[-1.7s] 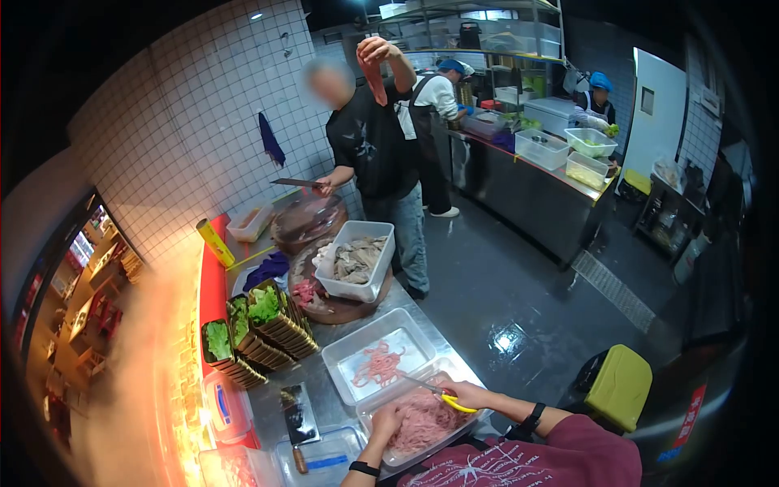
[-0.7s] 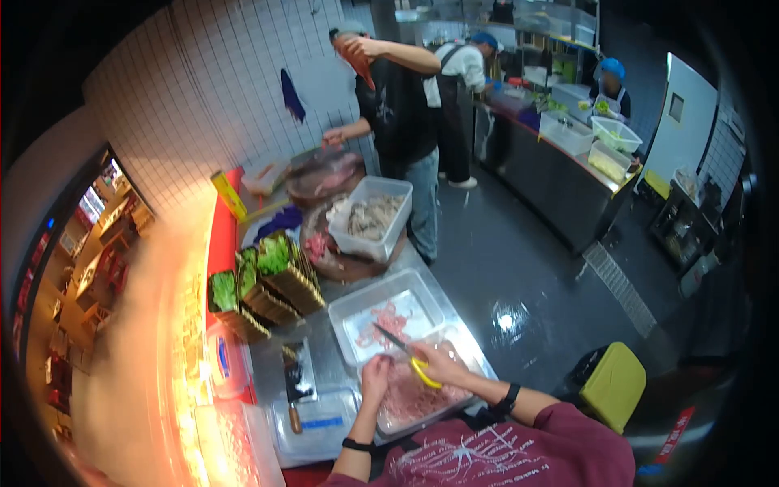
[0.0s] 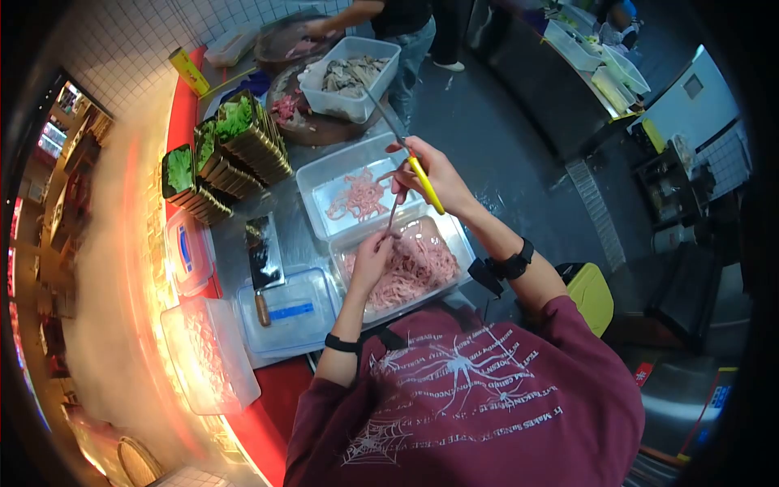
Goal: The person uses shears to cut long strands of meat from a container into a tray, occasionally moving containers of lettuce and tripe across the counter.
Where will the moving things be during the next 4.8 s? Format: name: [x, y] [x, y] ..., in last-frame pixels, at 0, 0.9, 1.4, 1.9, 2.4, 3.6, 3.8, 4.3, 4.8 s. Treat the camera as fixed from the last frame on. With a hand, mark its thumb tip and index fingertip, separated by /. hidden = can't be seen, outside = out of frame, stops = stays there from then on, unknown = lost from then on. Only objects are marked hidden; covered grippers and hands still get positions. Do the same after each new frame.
yellow and orange handled shears: [409, 156] [448, 177] [452, 217] [438, 202] [451, 199] [474, 200] [456, 187] [448, 191] hidden
gold tray with lettuce leaf: [235, 117] [235, 117] [229, 115] [268, 64] [304, 49] [365, 56] [365, 45] [357, 15] [333, 30]
left hand: [391, 240]/[395, 235] [254, 165]/[262, 177] [215, 137]/[210, 147] [250, 83]/[249, 90] [319, 58]/[314, 61] [366, 74]/[363, 78] [365, 67]/[362, 70] [333, 29]/[340, 35] [307, 38]/[312, 43]
right hand: [398, 171]/[392, 155] [437, 188]/[433, 177] [443, 225]/[441, 213] [438, 211]/[431, 199] [452, 208]/[443, 199] [475, 203]/[462, 196] [462, 192]/[455, 196] [435, 190]/[437, 195] [400, 153]/[409, 164]

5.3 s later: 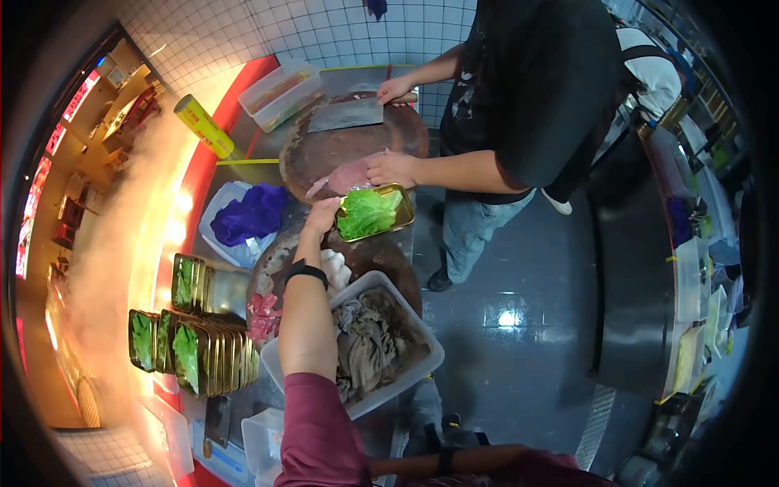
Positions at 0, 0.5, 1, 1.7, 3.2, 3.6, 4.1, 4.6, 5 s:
yellow and orange handled shears: hidden hidden hidden [358, 452] outside outside outside outside outside
gold tray with lettuce leaf: [372, 212] [375, 210] [302, 225] [174, 365] stops
left hand: [339, 196]/[346, 204] [338, 198]/[346, 204] [255, 236]/[270, 238] [161, 380]/[174, 384] outside outside outside outside outside

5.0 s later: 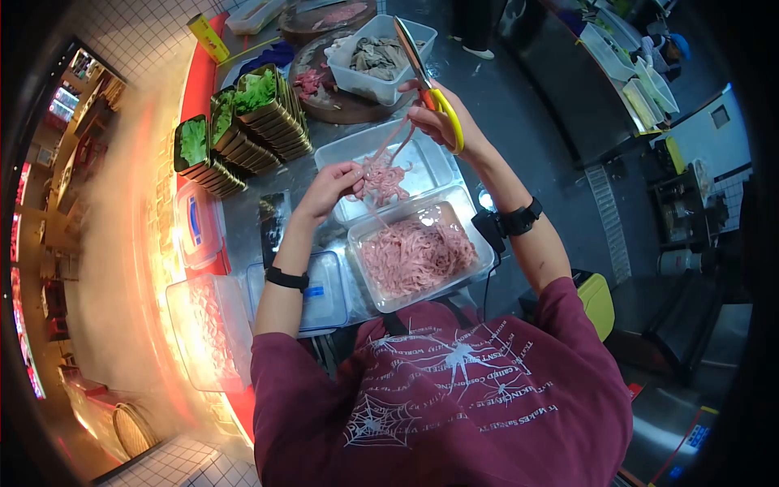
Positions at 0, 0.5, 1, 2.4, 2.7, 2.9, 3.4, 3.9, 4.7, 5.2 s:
yellow and orange handled shears: [431, 90] [437, 90] [472, 77] [447, 185] [449, 221] [442, 232] [438, 220] [428, 191] [420, 166] [405, 122]
long pink meat strand: [388, 142] [395, 163] [376, 140] [364, 162] [380, 164] [384, 164] [403, 166] [402, 161] [395, 184] [395, 178]
left hand: [363, 170]/[368, 180] [365, 219]/[369, 223] [330, 180]/[338, 186] [359, 154]/[357, 170] [372, 157]/[367, 172] [377, 159]/[372, 173] [400, 160]/[391, 174] [402, 163]/[390, 173] [399, 171]/[389, 181] [406, 155]/[400, 165]
right hand: [407, 109]/[403, 92] [419, 108]/[412, 93] [452, 89]/[445, 74] [451, 192]/[448, 175] [460, 238]/[452, 206] [452, 250]/[443, 225] [463, 226]/[417, 233] [444, 198]/[414, 203] [425, 178]/[403, 173] [405, 139]/[403, 116]

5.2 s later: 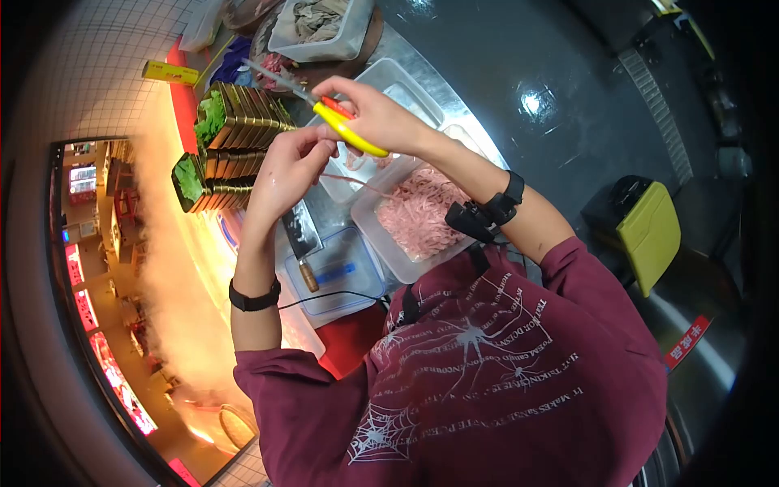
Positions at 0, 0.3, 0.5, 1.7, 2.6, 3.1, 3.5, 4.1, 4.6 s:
yellow and orange handled shears: [318, 106] [319, 83] [322, 61] [266, 135] outside outside [355, 40] [430, 120] [456, 175]
long pink meat strand: [331, 174] [318, 185] [321, 150] [293, 236] [323, 133] [319, 139] [313, 138] hidden hidden
left hand: [332, 144]/[335, 155] [319, 143]/[326, 156] [323, 164]/[335, 175] [279, 170]/[295, 164] [294, 197]/[306, 204] [273, 218]/[285, 219] [249, 167]/[261, 166] [395, 201]/[393, 192] [400, 200]/[399, 199]
right hand: [323, 126]/[315, 99] [312, 125]/[302, 97] [317, 102]/[305, 74] [259, 177]/[250, 137] [356, 36]/[354, 7] [395, 13]/outside [353, 64]/[348, 47] [428, 140]/[421, 118] [456, 189]/[447, 167]

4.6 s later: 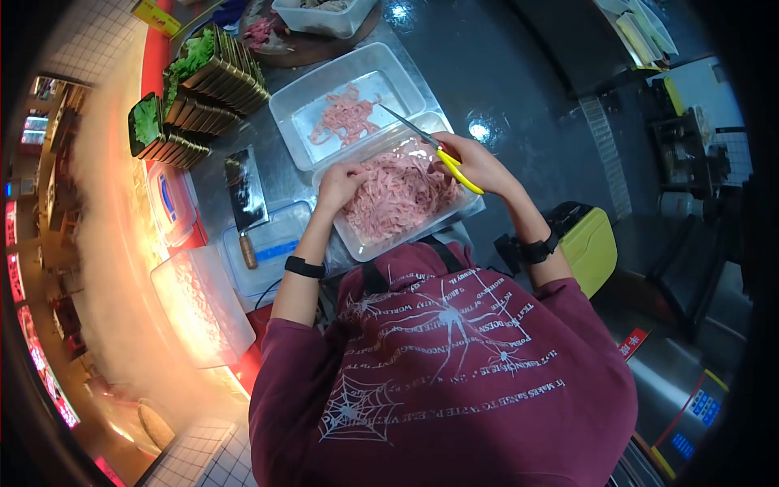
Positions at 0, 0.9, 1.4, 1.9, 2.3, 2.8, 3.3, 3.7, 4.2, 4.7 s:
yellow and orange handled shears: [438, 149] [421, 162] [370, 56] outside outside outside [397, 4] outside [378, 15] [430, 112]
long pink meat strand: hidden hidden [355, 88] [346, 10] [321, 28] [341, 56] [292, 76] [275, 64] [265, 35] outside
left hand: [367, 175]/[363, 175] [366, 172]/[368, 178] [313, 102]/[318, 117] [259, 114]/[271, 124] [275, 110]/[274, 110] [336, 92]/[343, 99] [271, 88]/[282, 98] [240, 74]/[253, 81] [241, 36]/[261, 33] [251, 12]/outside
right hand: [437, 161]/[430, 141] [422, 172]/[414, 151] [348, 87]/[335, 58] outside outside [340, 18]/[334, 3] [378, 22]/[373, 9] [378, 21]/[374, 10] [370, 32]/[367, 32] [439, 125]/[435, 114]

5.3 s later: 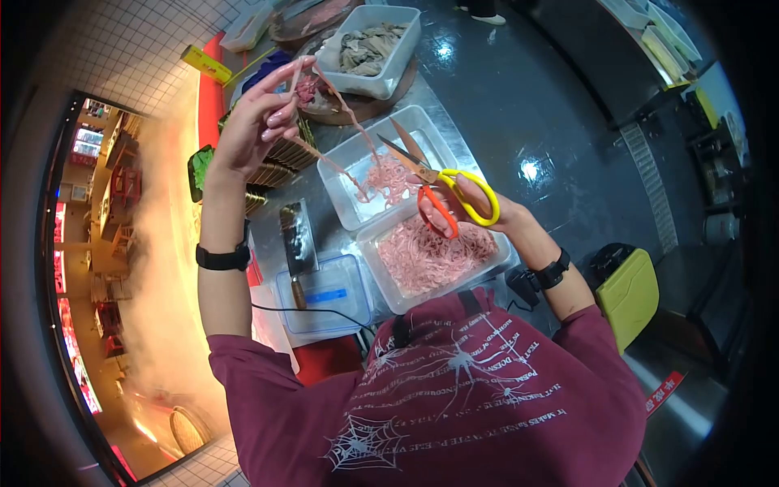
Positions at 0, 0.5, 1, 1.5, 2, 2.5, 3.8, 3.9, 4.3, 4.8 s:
yellow and orange handled shears: [433, 179] [403, 159] [376, 123] [387, 114] [455, 151] [468, 193] [375, 102] [375, 84] [404, 70] [412, 141]
long pink meat strand: [306, 65] [310, 56] [323, 90] [305, 184] [358, 195] hidden hidden hidden hidden hidden
long pink meat strand: hidden hidden hidden hidden hidden hidden [326, 186] [319, 180] [326, 152] [353, 199]
left hand: [289, 96]/[312, 65] [290, 92]/[317, 58] [305, 121]/[336, 80] [302, 152]/[325, 122] [356, 197]/[356, 182] [415, 237]/[410, 236] [329, 158]/[339, 169] [323, 154]/[333, 165] [297, 181]/[308, 188] [321, 168]/[329, 178]
right hand: [457, 173]/[427, 189] [435, 145]/[380, 166] [395, 113]/[354, 127] [385, 124]/[371, 118] [449, 167]/[442, 154] [465, 208]/[470, 209] [363, 135]/[360, 103] [362, 120]/[358, 87] [392, 96]/[389, 73] [405, 155]/[407, 145]

